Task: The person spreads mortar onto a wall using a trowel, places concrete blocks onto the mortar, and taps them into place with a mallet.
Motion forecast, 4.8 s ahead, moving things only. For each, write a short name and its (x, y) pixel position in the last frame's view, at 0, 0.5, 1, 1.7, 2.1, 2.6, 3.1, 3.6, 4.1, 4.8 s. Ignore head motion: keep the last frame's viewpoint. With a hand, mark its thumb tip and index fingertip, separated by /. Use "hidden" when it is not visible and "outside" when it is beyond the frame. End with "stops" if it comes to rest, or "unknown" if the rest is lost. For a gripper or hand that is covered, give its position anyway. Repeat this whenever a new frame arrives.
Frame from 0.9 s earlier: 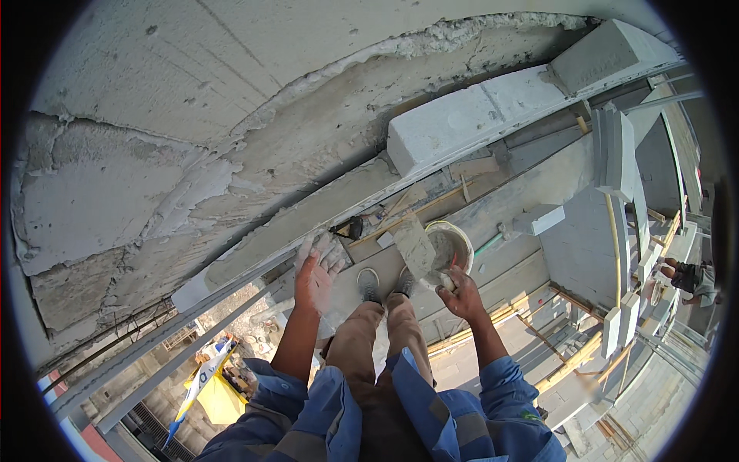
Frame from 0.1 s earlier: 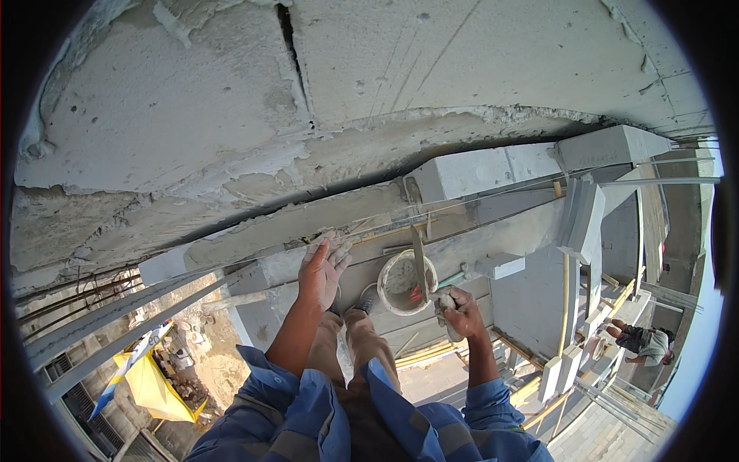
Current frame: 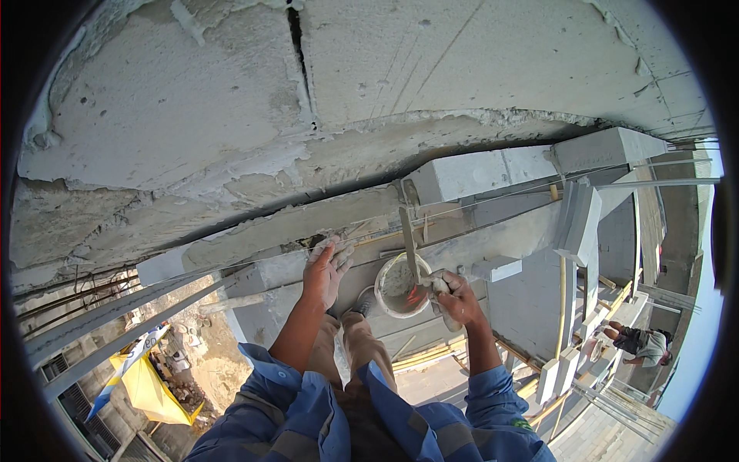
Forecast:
steel mortar trowel with wooden handle: (413, 260) (442, 231) (434, 231) (424, 268) (441, 247) (406, 247) (410, 308) (400, 284) (430, 298) (400, 245)
left hand: (330, 245)/(335, 236) (339, 246)/(343, 241) (340, 244)/(343, 240) (334, 240)/(337, 234) (321, 255)/(323, 251) (312, 250)/(312, 228) (299, 269)/(305, 260) (340, 308)/(336, 304) (330, 289)/(323, 277) (323, 249)/(334, 230)
right hand: (438, 297)/(428, 284) (468, 268)/(453, 255) (473, 266)/(459, 254) (459, 307)/(445, 291) (476, 278)/(467, 268) (431, 276)/(425, 264) (400, 323)/(404, 321) (392, 301)/(395, 297) (427, 325)/(435, 320) (419, 273)/(424, 260)

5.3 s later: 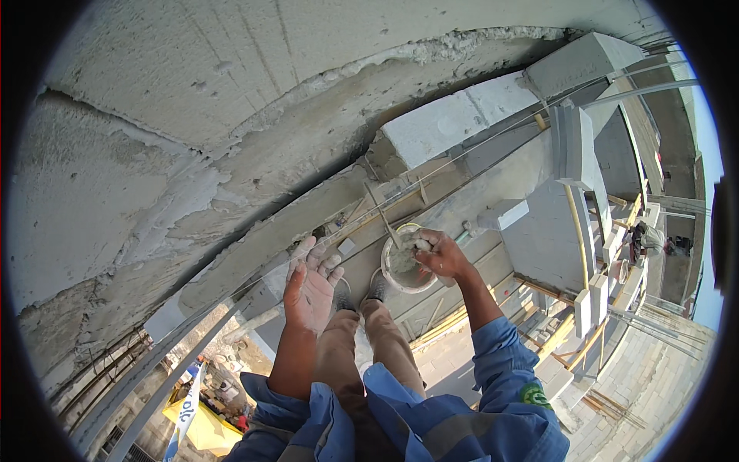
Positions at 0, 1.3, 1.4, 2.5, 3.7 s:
steel mortar trowel with wooden handle: (390, 229) (406, 271) (406, 271) hidden hidden
left hand: (299, 266)/(312, 236) (520, 128)/(512, 75) (557, 92)/(559, 30) unknown
right hand: (421, 256)/(418, 244) (420, 352)/(420, 349) (425, 356)/(424, 356) (577, 248)/(574, 247) (567, 178)/(561, 184)

